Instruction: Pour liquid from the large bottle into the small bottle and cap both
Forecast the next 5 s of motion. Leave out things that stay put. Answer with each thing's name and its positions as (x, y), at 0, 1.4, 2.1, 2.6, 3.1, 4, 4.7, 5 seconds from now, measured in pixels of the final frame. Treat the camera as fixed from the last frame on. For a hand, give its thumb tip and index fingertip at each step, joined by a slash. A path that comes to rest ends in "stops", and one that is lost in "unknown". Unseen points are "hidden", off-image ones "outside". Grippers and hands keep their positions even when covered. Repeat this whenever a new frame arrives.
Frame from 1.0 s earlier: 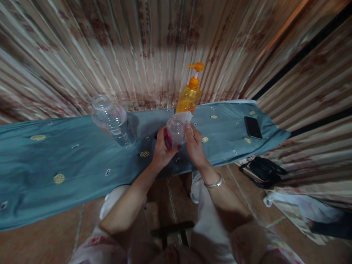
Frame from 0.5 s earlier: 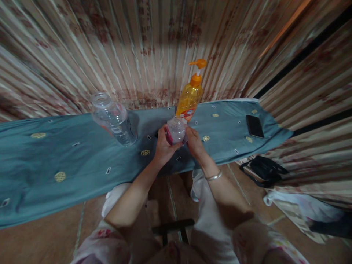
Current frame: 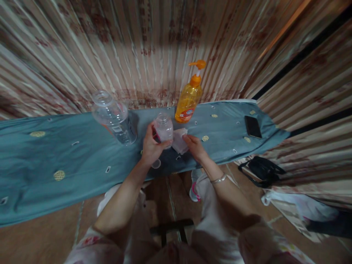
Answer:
small clear bottle with pink label: (163, 130) (149, 135) (159, 133) (162, 133) stops
left hand: (173, 140)/(159, 124) (160, 142)/(143, 126) (166, 142)/(154, 125) (170, 143)/(158, 125) stops
right hand: (180, 134)/(183, 141) (157, 119)/(158, 116) (158, 118)/(161, 113) (160, 125)/(157, 116) (159, 124)/(158, 117) (155, 126)/(157, 113) (153, 127)/(158, 116) (155, 123)/(158, 119)

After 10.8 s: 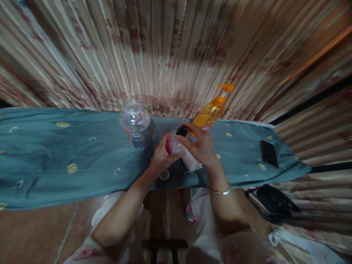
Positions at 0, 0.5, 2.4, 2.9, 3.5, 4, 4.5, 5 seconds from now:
small clear bottle with pink label: (175, 143) (175, 143) (208, 137) stops
black bottle cap: (182, 131) (182, 131) (223, 122) (221, 119) (224, 122) stops
white paper tissue: (192, 161) (192, 161) (192, 161) (192, 161) (192, 161) (184, 151) (191, 154) (184, 154)
left hand: (182, 154)/(172, 134) (182, 154)/(172, 134) (200, 135)/(196, 129) (203, 136)/(200, 130) (196, 142)/(192, 135) (154, 151)/(149, 144) (148, 138)/(113, 124) (149, 136)/(132, 121)
right hand: (174, 136)/(177, 127) (175, 133)/(179, 128) (205, 136)/(208, 122) (212, 138)/(213, 128) (217, 145)/(216, 142) (186, 160)/(183, 161) (171, 170)/(169, 157) (175, 162)/(176, 152)

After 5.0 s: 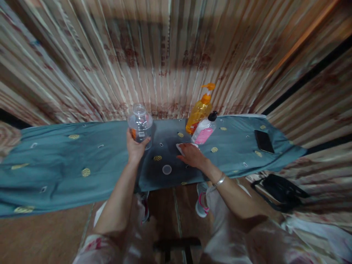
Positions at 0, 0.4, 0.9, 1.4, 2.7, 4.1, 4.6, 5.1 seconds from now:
large clear bottle with orange and black label: (140, 127) (146, 133) (158, 137) (168, 140) stops
white bottle cap: (167, 169) (164, 172) (179, 119) (172, 124) (185, 136) (187, 136) (186, 136) (184, 134)
white paper tissue: (182, 148) (187, 154) stops
left hand: (150, 138)/(134, 127) (155, 144)/(144, 140) (164, 151)/(155, 139) (170, 156)/(161, 139) (163, 153)/(160, 136) stops
right hand: (176, 158)/(176, 150) (166, 181)/(160, 171) (178, 125)/(178, 114) (170, 128)/(172, 115) (183, 140)/(184, 133) (183, 139)/(185, 134) (184, 139)/(182, 130) (181, 136)/(181, 129)

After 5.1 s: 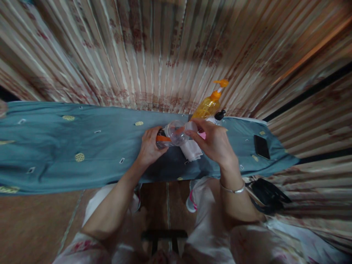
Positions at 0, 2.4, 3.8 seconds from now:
white paper tissue: (191, 150) (173, 125) (173, 123)
right hand: (187, 131)/(187, 124) (180, 123)/(169, 119) (182, 126)/(171, 120)

